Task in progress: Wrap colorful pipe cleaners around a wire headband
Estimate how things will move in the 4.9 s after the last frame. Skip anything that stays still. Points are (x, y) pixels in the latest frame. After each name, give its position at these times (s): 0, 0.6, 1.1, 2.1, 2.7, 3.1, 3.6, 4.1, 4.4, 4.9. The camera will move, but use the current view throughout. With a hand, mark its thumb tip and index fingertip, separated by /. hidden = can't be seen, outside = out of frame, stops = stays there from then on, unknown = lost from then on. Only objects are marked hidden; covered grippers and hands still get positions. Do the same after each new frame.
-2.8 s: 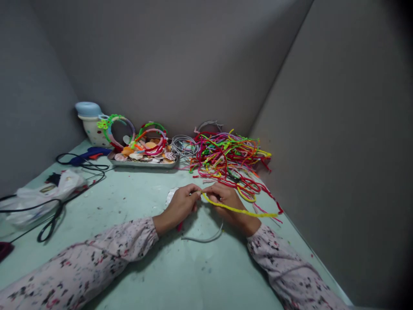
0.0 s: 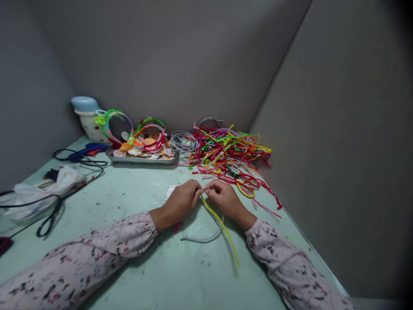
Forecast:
wire headband: (212, 237) (213, 237) (211, 238) (210, 237) (222, 210) (226, 212) (224, 215) (208, 216) (210, 221) (213, 228)
yellow pipe cleaner: (224, 226) (222, 229) (216, 226) (214, 224) (215, 215) (219, 219) (216, 217) (236, 228) (241, 230) (209, 181)
right hand: (208, 192)/(205, 192) (208, 191)/(206, 191) (208, 192)/(205, 192) (208, 191)/(206, 191) (206, 189)/(204, 187) (205, 191)/(203, 188) (209, 192)/(203, 191) (209, 195)/(203, 194) (209, 190)/(205, 187) (213, 178)/(207, 188)

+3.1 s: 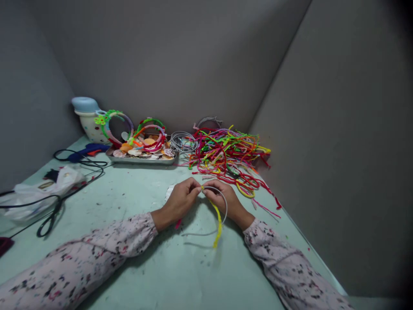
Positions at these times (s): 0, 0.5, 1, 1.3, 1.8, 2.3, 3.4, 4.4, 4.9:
wire headband: (225, 212) (224, 215) (208, 216) (210, 221) (213, 228) (213, 228) (212, 233) stops
yellow pipe cleaner: (219, 219) (216, 217) (235, 228) (240, 229) (208, 181) (215, 178) (224, 173) (230, 177) (231, 176)
right hand: (205, 191)/(203, 188) (209, 193)/(203, 191) (209, 195)/(203, 194) (208, 190)/(205, 187) (213, 178)/(207, 188) (207, 184)/(205, 188) (207, 185)/(206, 190) (209, 190)/(202, 190) (209, 191)/(203, 186)

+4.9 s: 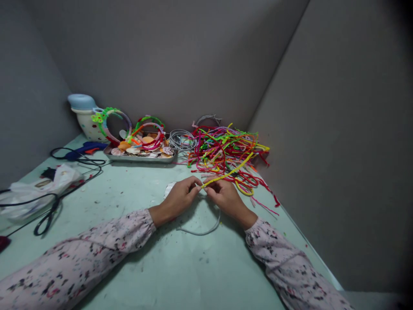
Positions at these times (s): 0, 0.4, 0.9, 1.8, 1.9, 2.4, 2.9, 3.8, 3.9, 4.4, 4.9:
yellow pipe cleaner: (230, 174) (229, 174) (228, 174) (234, 191) (233, 193) (225, 211) (226, 212) (226, 221) (227, 221) (221, 223) (222, 225)
right hand: (208, 189)/(202, 184) (208, 189)/(202, 186) (207, 189)/(202, 187) (207, 192)/(201, 190) (206, 192)/(201, 191) (206, 195)/(200, 196) (207, 191)/(202, 189) stops

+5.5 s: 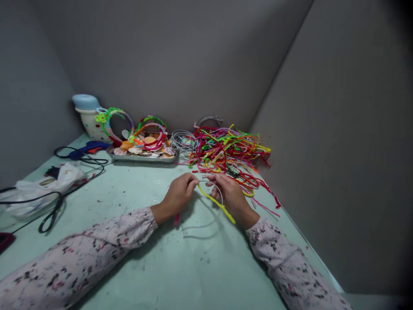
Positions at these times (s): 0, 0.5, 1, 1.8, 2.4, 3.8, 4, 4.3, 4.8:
wire headband: (219, 211) (207, 207) (214, 206) (217, 208) (218, 206) (210, 201) (208, 200) (207, 198) (206, 197)
yellow pipe cleaner: (216, 201) (209, 186) (216, 177) (215, 174) (210, 175) (213, 177) (213, 176) (215, 172) (209, 174)
left hand: (197, 181)/(197, 186) (190, 174)/(190, 179) (192, 175)/(192, 179) (193, 174)/(193, 179) (196, 174)/(195, 175) (206, 182)/(206, 188) (206, 182)/(208, 187) (208, 182)/(209, 186) (202, 177)/(201, 175)
right hand: (216, 177)/(209, 179) (203, 190)/(201, 182) (217, 179)/(213, 168) (229, 168)/(214, 166) (227, 171)/(222, 172) (220, 182)/(214, 186) (219, 181)/(213, 184) (217, 181)/(211, 181) (214, 175)/(209, 179)

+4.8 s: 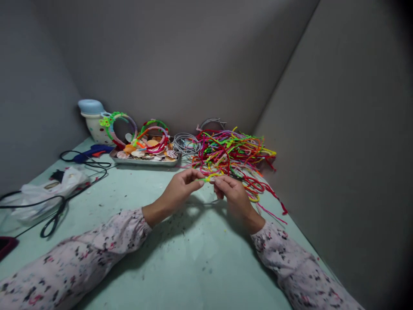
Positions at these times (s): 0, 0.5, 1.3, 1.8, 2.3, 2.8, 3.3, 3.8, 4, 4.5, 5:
wire headband: (208, 202) (211, 212) (205, 210) (208, 210) (209, 208) (209, 211) (207, 213) (208, 217) (208, 220) (207, 220) (207, 231)
yellow pipe cleaner: (212, 178) (212, 181) (212, 182) (222, 173) (228, 170) (232, 173) (241, 182) (243, 186) (242, 184) (236, 211) (227, 225)
left hand: (205, 182)/(204, 180) (210, 183)/(209, 183) (209, 185)/(207, 183) (207, 186)/(205, 187) (209, 186)/(205, 192) (209, 185)/(204, 191) (208, 183)/(203, 189) (208, 181)/(203, 189) (208, 181)/(203, 188) (207, 181)/(203, 189) (207, 183)/(200, 193)
right hand: (217, 179)/(212, 184) (216, 186)/(213, 183) (218, 181)/(209, 192) (216, 188)/(211, 191) (215, 188)/(212, 193) (215, 186)/(212, 193) (214, 186)/(211, 192) (214, 186)/(209, 185) (214, 187)/(209, 183) (214, 188)/(208, 185) (215, 193)/(205, 189)

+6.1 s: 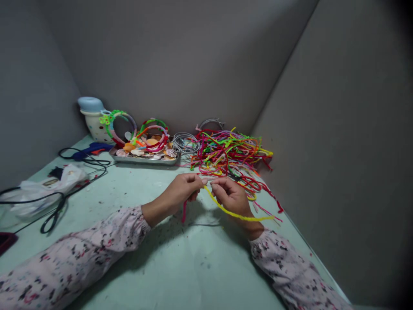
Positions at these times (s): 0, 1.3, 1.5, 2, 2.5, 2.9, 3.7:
wire headband: (206, 225) (206, 211) (203, 209) (203, 209) (203, 208) (203, 200) (198, 182)
yellow pipe cleaner: (234, 214) (212, 196) (207, 195) (205, 193) (205, 191) (206, 185) (202, 165)
left hand: (206, 183)/(200, 190) (197, 169)/(194, 176) (193, 171)/(193, 176) (193, 172)/(192, 176) (193, 172)/(191, 176) (192, 164)/(192, 174) (194, 165)/(196, 169)
right hand: (213, 185)/(211, 185) (201, 168)/(200, 172) (198, 169)/(197, 172) (199, 169)/(198, 173) (199, 169)/(199, 173) (206, 164)/(204, 167) (206, 164)/(202, 171)

